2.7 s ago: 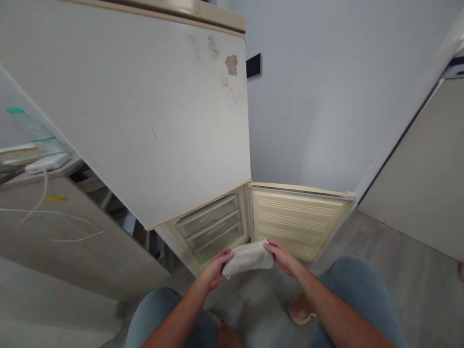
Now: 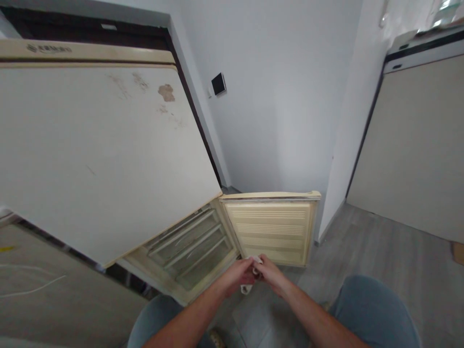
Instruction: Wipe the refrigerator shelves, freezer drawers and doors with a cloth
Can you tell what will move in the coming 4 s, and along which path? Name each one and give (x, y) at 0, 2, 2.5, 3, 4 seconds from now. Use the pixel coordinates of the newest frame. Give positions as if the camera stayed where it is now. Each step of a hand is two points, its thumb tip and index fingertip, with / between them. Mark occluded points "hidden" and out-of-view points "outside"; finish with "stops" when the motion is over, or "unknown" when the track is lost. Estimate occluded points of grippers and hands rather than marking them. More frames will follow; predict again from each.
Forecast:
white cloth: (251, 275) (237, 209) (322, 219) (234, 217) (241, 229)
left hand: (254, 258)/(258, 267) (236, 205)/(244, 195) stops

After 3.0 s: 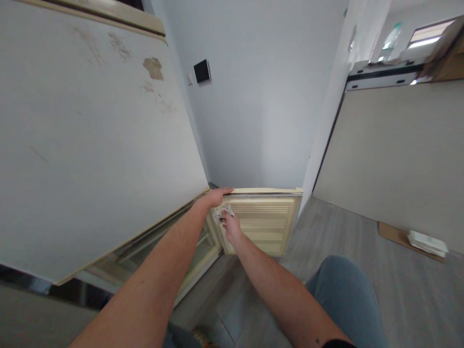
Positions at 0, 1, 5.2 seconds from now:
white cloth: (223, 212) (228, 223) (243, 256)
right hand: (221, 211)/(223, 210) (227, 222)/(227, 222) (247, 253)/(248, 252)

